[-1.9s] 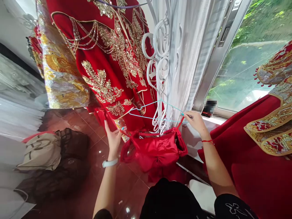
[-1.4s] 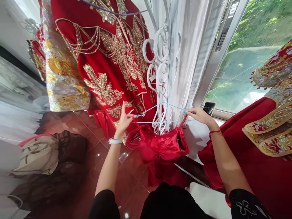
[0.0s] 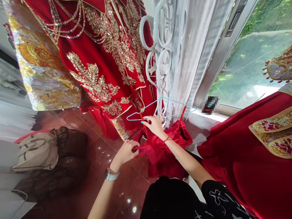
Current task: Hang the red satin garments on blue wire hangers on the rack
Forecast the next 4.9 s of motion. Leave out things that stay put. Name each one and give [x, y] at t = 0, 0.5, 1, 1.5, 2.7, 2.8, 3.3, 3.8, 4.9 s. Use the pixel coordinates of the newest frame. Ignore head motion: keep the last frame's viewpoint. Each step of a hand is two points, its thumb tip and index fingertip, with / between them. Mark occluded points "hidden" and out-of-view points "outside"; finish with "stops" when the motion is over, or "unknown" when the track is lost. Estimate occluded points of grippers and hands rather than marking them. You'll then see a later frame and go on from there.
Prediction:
red satin dress: [163, 147] [161, 154] [158, 150] [162, 149] [172, 148] [173, 146] [170, 146] [165, 145] [166, 144]
blue wire hanger: [161, 109] [163, 111] [161, 111] [164, 109] [167, 111] [168, 110] [167, 110] [162, 108] [164, 108]
left hand: [137, 150]/[140, 150] [131, 141]/[132, 136] [122, 122]/[116, 112] [143, 120]/[143, 107] [143, 117]/[142, 116] [143, 117]/[142, 115] [144, 117]/[143, 116] [141, 131]/[134, 121] [147, 118]/[146, 111]
right hand: [142, 121]/[142, 119] [145, 125]/[144, 126] [145, 125]/[144, 127] [146, 124]/[146, 125] [213, 121]/[212, 118] [210, 115]/[209, 112] [193, 109]/[192, 109] [148, 121]/[145, 114] [188, 111]/[187, 106]

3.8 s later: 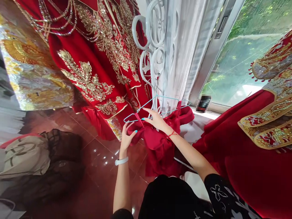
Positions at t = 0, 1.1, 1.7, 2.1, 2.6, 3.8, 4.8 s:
red satin dress: [161, 142] [162, 141] [168, 138] [169, 139] [168, 143] [158, 141] [158, 137]
left hand: [137, 130]/[130, 120] [142, 117]/[142, 109] [183, 113]/[182, 113] [185, 113]/[184, 116] [179, 113]/[183, 109] [136, 112]/[133, 106] [121, 114]/[121, 108]
right hand: [143, 119]/[140, 112] [182, 109]/[182, 105] [199, 115]/[199, 114] [199, 103]/[198, 104] [185, 104]/[183, 104] [178, 108]/[179, 102] [194, 106]/[188, 106]

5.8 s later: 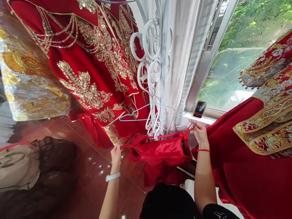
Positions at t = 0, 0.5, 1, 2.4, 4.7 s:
red satin dress: [160, 153] [167, 155] [157, 156] [160, 155] [161, 151]
blue wire hanger: [152, 113] [148, 114] [144, 113] [154, 114] [158, 113]
left hand: [121, 144]/[122, 146] [140, 162]/[137, 162] [129, 164]/[122, 158] [141, 143]/[142, 138] [136, 124]/[137, 123]
right hand: [191, 125]/[191, 122] [179, 118]/[178, 115] [167, 118]/[167, 119] [137, 127]/[134, 123] [191, 133]/[191, 136]

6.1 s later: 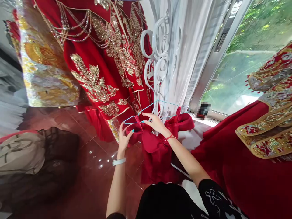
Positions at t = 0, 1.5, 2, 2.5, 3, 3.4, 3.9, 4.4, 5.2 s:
red satin dress: [157, 146] [165, 142] [168, 145] [169, 148] [162, 142] [157, 143] [157, 144] [156, 140] [154, 157]
blue wire hanger: [157, 111] [161, 112] [164, 112] [165, 112] [162, 109] [157, 110] [156, 111] [157, 113] [139, 106]
left hand: [134, 131]/[126, 121] [181, 118]/[182, 114] [184, 117]/[181, 121] [184, 118]/[185, 119] [157, 123]/[160, 118] [136, 115]/[134, 111] [135, 116]/[135, 112] [121, 114]/[123, 110] [136, 139]/[138, 134]
right hand: [143, 122]/[141, 117] [192, 127]/[192, 125] [198, 115]/[196, 114] [189, 111]/[186, 111] [179, 115]/[180, 109] [179, 114]/[176, 108] [180, 113]/[179, 110] [190, 109]/[184, 105] [160, 125]/[157, 125]

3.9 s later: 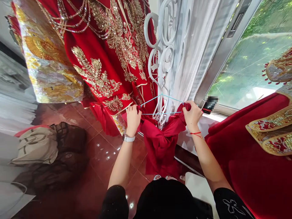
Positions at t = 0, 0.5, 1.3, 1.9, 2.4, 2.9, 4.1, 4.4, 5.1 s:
red satin dress: [162, 139] [161, 135] [159, 151] [158, 152] [163, 153] [167, 153] [169, 150] [167, 148] [162, 149]
blue wire hanger: [162, 105] [163, 108] [144, 100] [158, 101] [158, 101] [158, 101] [158, 101] [158, 101] [159, 106]
left hand: [139, 111]/[139, 107] [126, 109]/[127, 105] [140, 134]/[142, 129] [136, 137]/[139, 133] [135, 138]/[136, 134] [132, 139]/[134, 138] [140, 141]/[139, 138] [139, 144]/[137, 141] [130, 131]/[128, 127]
right hand: [186, 108]/[185, 104] [197, 103]/[191, 100] [164, 120]/[161, 121] [177, 119]/[174, 123] [200, 129]/[198, 127] [200, 129]/[217, 119] [187, 119]/[199, 107] [182, 114]/[193, 101] [180, 111]/[179, 116]

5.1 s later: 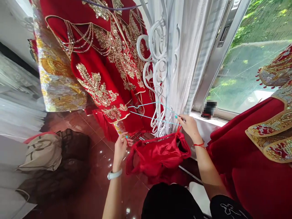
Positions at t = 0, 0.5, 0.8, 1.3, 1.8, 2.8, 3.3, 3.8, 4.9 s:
red satin dress: [160, 155] [162, 148] [161, 148] [166, 146] [163, 152] [161, 152] stops
blue wire hanger: [154, 113] [158, 116] [159, 116] [161, 113] [158, 112] [160, 114] stops
left hand: [129, 137]/[128, 134] [128, 122]/[116, 111] [127, 122]/[113, 110] [142, 118]/[140, 103] [141, 132]/[142, 125] [127, 131]/[125, 127] [142, 123]/[142, 113] [138, 130]/[136, 123] [145, 123]/[146, 118]
right hand: [176, 117]/[176, 121] [183, 111]/[191, 118] [185, 109]/[193, 116] [182, 110]/[188, 116] [143, 124]/[141, 120] [144, 126]/[143, 128] [145, 127]/[144, 128] [142, 128]/[141, 124] [146, 127]/[143, 128]

